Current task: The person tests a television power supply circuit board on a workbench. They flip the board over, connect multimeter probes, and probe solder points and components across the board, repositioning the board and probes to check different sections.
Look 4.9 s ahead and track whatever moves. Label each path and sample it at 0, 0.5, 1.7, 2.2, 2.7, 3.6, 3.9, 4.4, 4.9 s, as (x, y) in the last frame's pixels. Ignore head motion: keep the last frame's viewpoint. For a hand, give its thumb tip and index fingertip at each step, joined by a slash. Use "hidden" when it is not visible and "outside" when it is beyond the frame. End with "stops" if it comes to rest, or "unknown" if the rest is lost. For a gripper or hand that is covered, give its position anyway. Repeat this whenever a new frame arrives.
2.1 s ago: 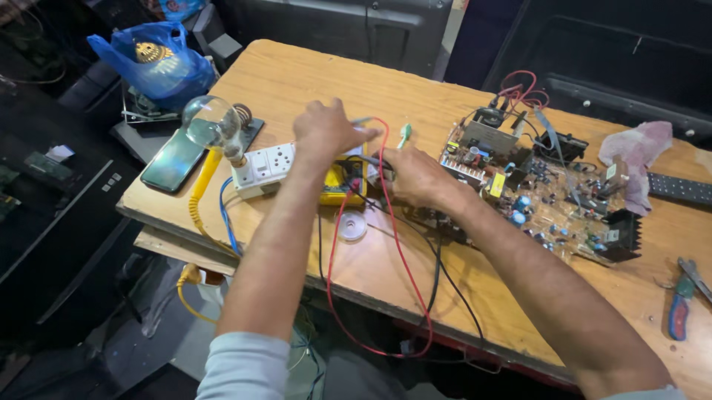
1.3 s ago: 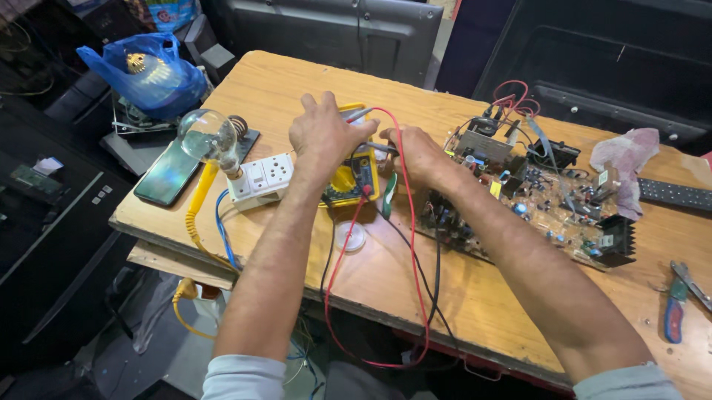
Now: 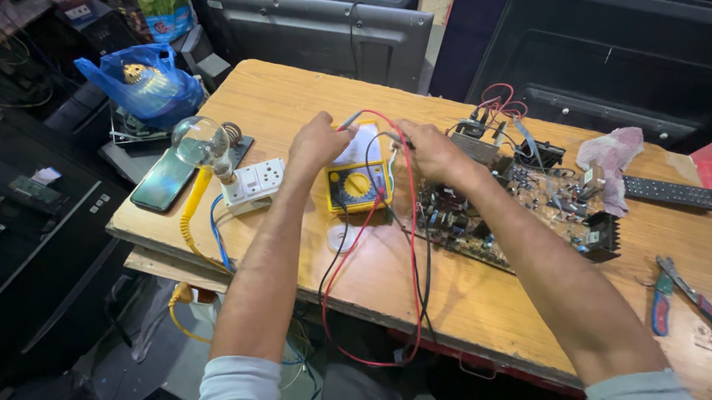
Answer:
grey test probe with red lead: (347, 122) (294, 150) (512, 214) (509, 221) (520, 237) (516, 252) (521, 264) (512, 251) (511, 248)
grey test probe with black lead: (400, 139) (455, 145) (571, 169) (558, 178) (556, 192) (558, 205) (561, 206) (552, 191) (551, 189)
left hand: (363, 122)/(329, 116) (283, 116)/(334, 107) (519, 212)/(519, 199) (516, 219)/(518, 206) (526, 237)/(531, 226) (522, 252)/(526, 245) (528, 264)/(533, 257) (517, 250)/(523, 242) (517, 249)/(524, 238)
right hand: (393, 151)/(389, 124) (455, 142)/(457, 137) (546, 173)/(542, 177) (533, 187)/(532, 189) (539, 206)/(534, 205) (538, 214)/(539, 220) (541, 221)/(540, 223) (536, 205)/(535, 210) (537, 204)/(534, 208)

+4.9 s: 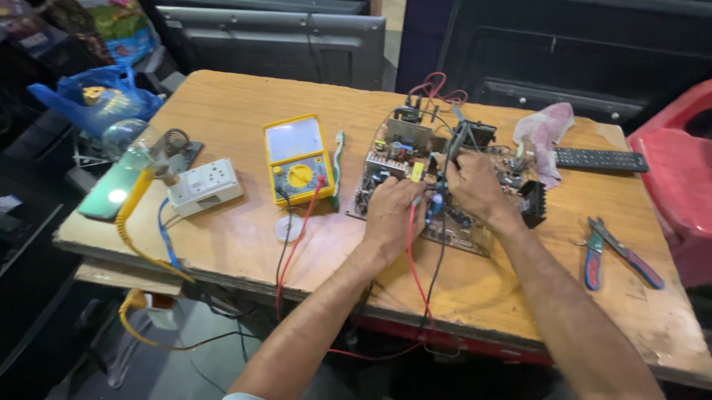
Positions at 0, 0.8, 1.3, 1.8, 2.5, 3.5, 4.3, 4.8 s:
grey test probe with red lead: (417, 199) (417, 192) (417, 193) (415, 192) (392, 175) (381, 175) (370, 154) (364, 152)
grey test probe with black lead: (454, 143) (456, 142) (456, 144) (457, 141) (486, 138) (469, 153) (431, 126) (409, 127)
television circuit board: (443, 180) (443, 180) (443, 180) (443, 180) (442, 175) (465, 175) (453, 171) (453, 171)
left hand: (423, 199)/(426, 188) (425, 188)/(426, 179) (423, 191)/(425, 181) (421, 188)/(424, 177) (405, 169)/(406, 157) (391, 173)/(394, 166) (380, 152)/(376, 152) (374, 151)/(371, 148)
right hand: (443, 159)/(444, 164) (440, 153)/(446, 164) (441, 154)/(446, 167) (440, 152)/(446, 164) (460, 133)/(453, 128) (453, 142)/(447, 129) (408, 135)/(408, 140) (393, 139)/(399, 142)

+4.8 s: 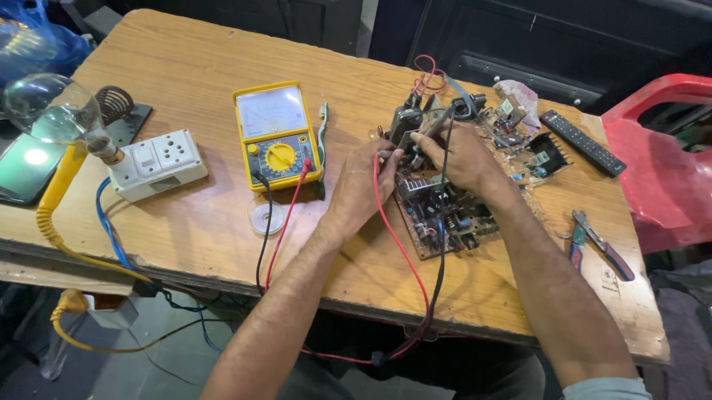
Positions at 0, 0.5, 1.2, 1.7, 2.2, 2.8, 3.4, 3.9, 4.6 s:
grey test probe with red lead: (386, 154) (384, 153) (388, 153) (390, 153) (398, 153) stops
grey test probe with black lead: (436, 126) (425, 128) (413, 128) (449, 130) (445, 136) (440, 135) (425, 139) (429, 136) (431, 137)

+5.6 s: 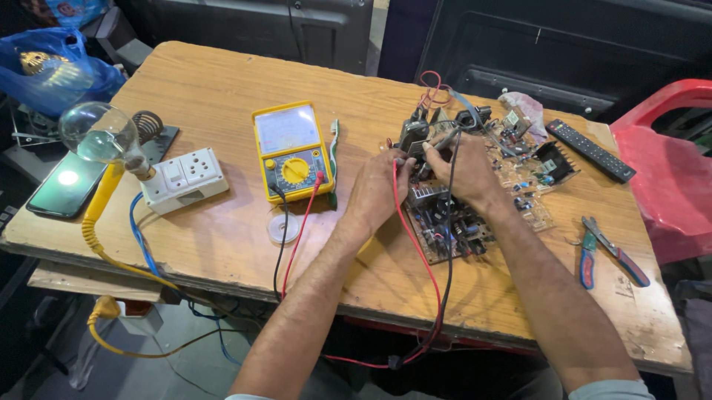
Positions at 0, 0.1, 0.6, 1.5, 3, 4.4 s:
grey test probe with red lead: (402, 162) (402, 162) (399, 163) (386, 158) (366, 154) (361, 149)
grey test probe with black lead: (442, 143) (444, 143) (443, 143) (455, 143) (436, 150) (425, 150)
left hand: (411, 159)/(405, 162) (412, 161)/(406, 164) (409, 160)/(404, 163) (399, 154)/(397, 157) (377, 156)/(371, 168) (372, 148)/(365, 162)
right hand: (427, 148)/(427, 148) (429, 148)/(429, 146) (426, 150)/(425, 147) (434, 149)/(435, 157) (409, 159)/(412, 161) (399, 156)/(400, 155)

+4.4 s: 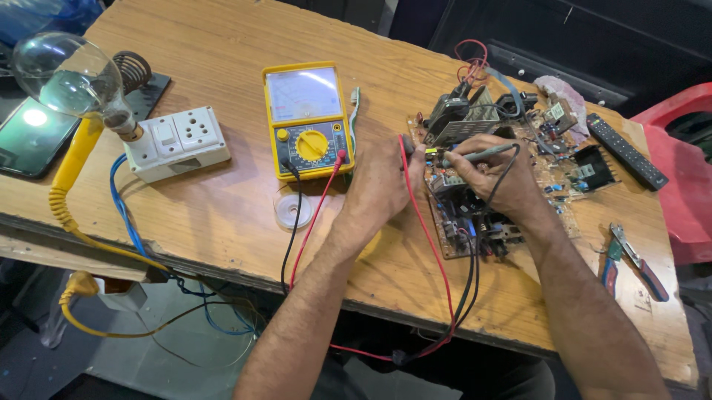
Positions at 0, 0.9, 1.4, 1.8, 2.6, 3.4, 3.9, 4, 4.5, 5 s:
grey test probe with red lead: (408, 146) (406, 144) (410, 147) (413, 156) (453, 231) (441, 225) (397, 214) (393, 211) (374, 205) (372, 204)
grey test probe with black lead: (484, 154) (488, 153) (487, 155) (539, 154) (514, 325) (463, 323) (533, 259) (534, 235) (482, 221) (467, 221)
left hand: (424, 147)/(411, 162) (422, 145)/(410, 159) (426, 149)/(415, 159) (435, 157)/(428, 171) (471, 230)/(472, 213) (460, 224)/(461, 206) (406, 208)/(415, 210) (399, 205)/(409, 211) (380, 197)/(395, 206) (377, 196)/(392, 207)
right hand: (451, 158)/(452, 156) (453, 157)/(454, 153) (452, 158)/(455, 154) (500, 146)/(494, 145) (491, 299)/(501, 280) (458, 327)/(450, 293) (507, 248)/(496, 228) (505, 225)/(485, 221) (454, 212)/(446, 213) (441, 216)/(439, 210)

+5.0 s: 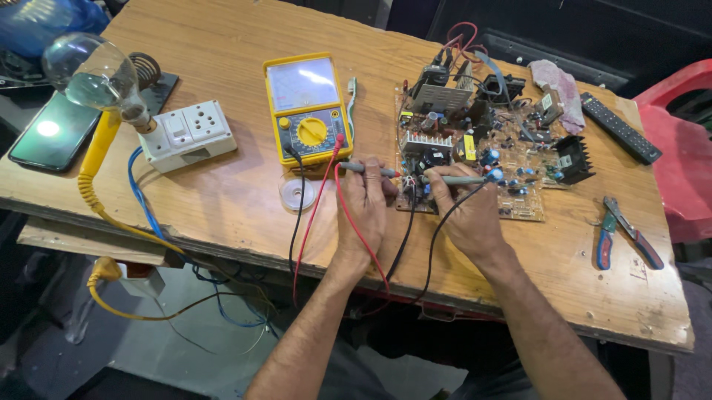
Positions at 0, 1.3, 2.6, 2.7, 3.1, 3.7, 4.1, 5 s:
grey test probe with red lead: (368, 169) (374, 170) (379, 174) (379, 174) (378, 176) (390, 199) (438, 226) (426, 225)
grey test probe with black lead: (454, 180) (454, 180) (462, 186) (464, 186) (486, 187) (590, 240) (556, 237) (487, 260)
left hand: (372, 161)/(386, 172) (382, 163)/(389, 177) (385, 164)/(394, 177) (386, 165)/(395, 178) (386, 167)/(397, 187) (403, 196)/(405, 186) (452, 222)/(453, 206) (444, 223)/(444, 212)
right hand: (430, 176)/(429, 173) (431, 178)/(431, 175) (438, 183)/(437, 179) (438, 183)/(437, 180) (458, 181)/(452, 181) (559, 212)/(559, 206) (534, 223)/(541, 207) (481, 249)/(471, 223)

